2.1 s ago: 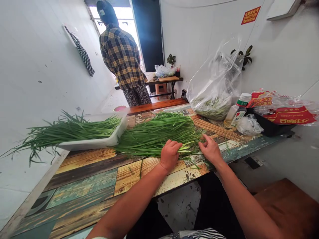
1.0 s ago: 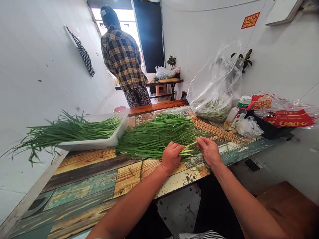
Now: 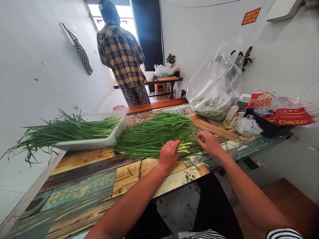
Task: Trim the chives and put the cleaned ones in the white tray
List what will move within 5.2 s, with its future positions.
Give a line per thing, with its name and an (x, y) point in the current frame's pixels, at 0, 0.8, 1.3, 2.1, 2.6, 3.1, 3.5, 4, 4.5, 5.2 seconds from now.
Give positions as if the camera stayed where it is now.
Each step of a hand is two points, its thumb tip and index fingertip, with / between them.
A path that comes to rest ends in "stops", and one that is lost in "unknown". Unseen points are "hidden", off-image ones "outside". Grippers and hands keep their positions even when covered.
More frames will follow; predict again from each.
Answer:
bunch of green chives: (161, 150) (164, 151) (164, 151) (162, 148) (151, 142) (163, 148) (163, 146) (165, 149) (166, 149) (163, 147)
left hand: (176, 148)/(181, 143) (181, 149)/(186, 148) (180, 151)/(186, 149) (177, 146)/(181, 142) (168, 138)/(171, 135) (174, 148)/(181, 143) (176, 147)/(183, 139) (183, 147)/(186, 148) (185, 149)/(189, 147) (179, 146)/(180, 143)
right hand: (197, 140)/(196, 141) (196, 143)/(196, 146) (191, 144)/(187, 143) (196, 141)/(195, 141) (195, 142)/(194, 141) (201, 142)/(198, 141) (195, 141)/(193, 141) (200, 138)/(197, 137) (193, 147)/(189, 146) (195, 139)/(195, 139)

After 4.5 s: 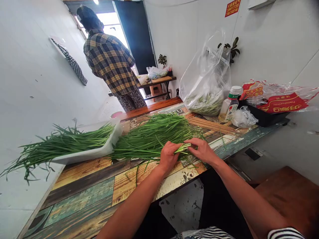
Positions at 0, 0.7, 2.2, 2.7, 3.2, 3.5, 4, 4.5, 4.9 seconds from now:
left hand: (181, 148)/(185, 146) (174, 146)/(175, 143) (176, 149)/(180, 149) (178, 147)/(181, 149) (179, 145)/(179, 150) (178, 143)/(179, 147) (176, 142)/(176, 145) (179, 149)/(184, 146) (178, 149)/(182, 152)
right hand: (189, 146)/(185, 145) (191, 137)/(190, 137) (194, 136)/(191, 136) (188, 141)/(188, 145) (192, 139)/(192, 142) (199, 136)/(197, 137) (192, 136)/(190, 137) (189, 142)/(187, 144) (191, 144)/(188, 145)

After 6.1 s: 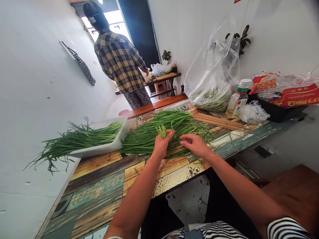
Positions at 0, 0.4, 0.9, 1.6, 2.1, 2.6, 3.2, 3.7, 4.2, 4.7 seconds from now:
bunch of green chives: (160, 139) (160, 139) (165, 142) (167, 150) (167, 149) (166, 149) (165, 147) stops
left hand: (174, 132)/(174, 132) (172, 131)/(173, 132) (179, 137)/(180, 135) (186, 147)/(190, 150) (185, 148)/(192, 147) (184, 148)/(190, 148) (180, 145)/(185, 140) (180, 146)/(187, 143) (179, 141)/(181, 138) (178, 144)/(181, 139)
right hand: (180, 142)/(179, 140) (194, 133)/(195, 136) (197, 133)/(196, 134) (195, 138)/(193, 138) (196, 137)/(195, 139) (195, 140)/(195, 143) (198, 131)/(195, 128) (192, 134)/(193, 136) (197, 129)/(197, 130) (194, 134)/(197, 137)

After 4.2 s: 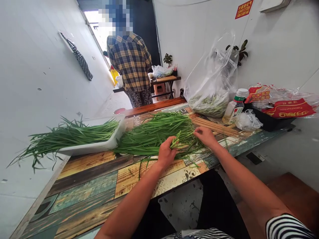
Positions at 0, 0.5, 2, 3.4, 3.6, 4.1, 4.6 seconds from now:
bunch of green chives: (160, 147) (160, 148) (160, 149) (163, 151) (161, 151) (160, 150) (148, 135)
left hand: (175, 144)/(178, 141) (174, 146)/(178, 141) (178, 148)/(180, 151) (177, 152)/(184, 148) (176, 151)/(182, 147) (177, 148)/(181, 145) (156, 126)/(158, 128)
right hand: (194, 133)/(193, 134) (192, 137)/(194, 141) (193, 141)/(195, 142) (191, 147)/(190, 151) (200, 142)/(200, 145) (194, 138)/(197, 146) (164, 149)/(162, 132)

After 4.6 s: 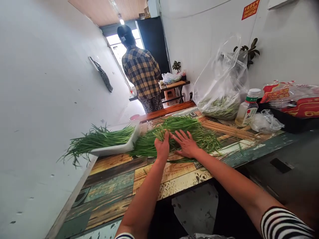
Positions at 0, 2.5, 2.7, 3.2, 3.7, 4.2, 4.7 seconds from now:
bunch of green chives: (159, 138) (107, 140) hidden hidden hidden hidden hidden
left hand: (167, 130)/(169, 132) (124, 141)/(123, 131) (146, 140)/(146, 131) (179, 149)/(183, 144) (187, 161)/(186, 160) (181, 146)/(180, 147) (184, 147)/(186, 140)
right hand: (175, 152)/(173, 136) (175, 145)/(170, 137) (176, 140)/(172, 138) (182, 137)/(183, 139) (199, 128)/(200, 128) (199, 125)/(198, 124) (194, 145)/(195, 146)

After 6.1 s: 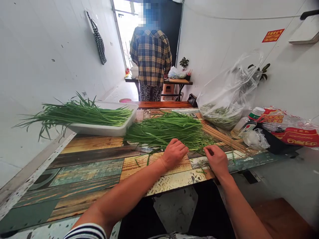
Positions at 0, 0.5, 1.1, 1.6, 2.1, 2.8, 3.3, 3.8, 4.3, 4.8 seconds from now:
left hand: (188, 150)/(186, 151) (189, 154)/(188, 155) (183, 143)/(182, 143) (187, 148)/(186, 149) (182, 145)/(185, 143) (186, 149)/(188, 144) (187, 150)/(186, 150) (185, 150)/(185, 150) (181, 145)/(183, 147) (180, 144)/(181, 145)
right hand: (205, 148)/(205, 152) (194, 151)/(199, 160) (202, 145)/(203, 147) (198, 140)/(200, 149) (201, 133)/(199, 134) (198, 152)/(196, 152) (193, 148)/(192, 149) (193, 145)/(190, 150) (200, 135)/(198, 135) (200, 135)/(200, 135)

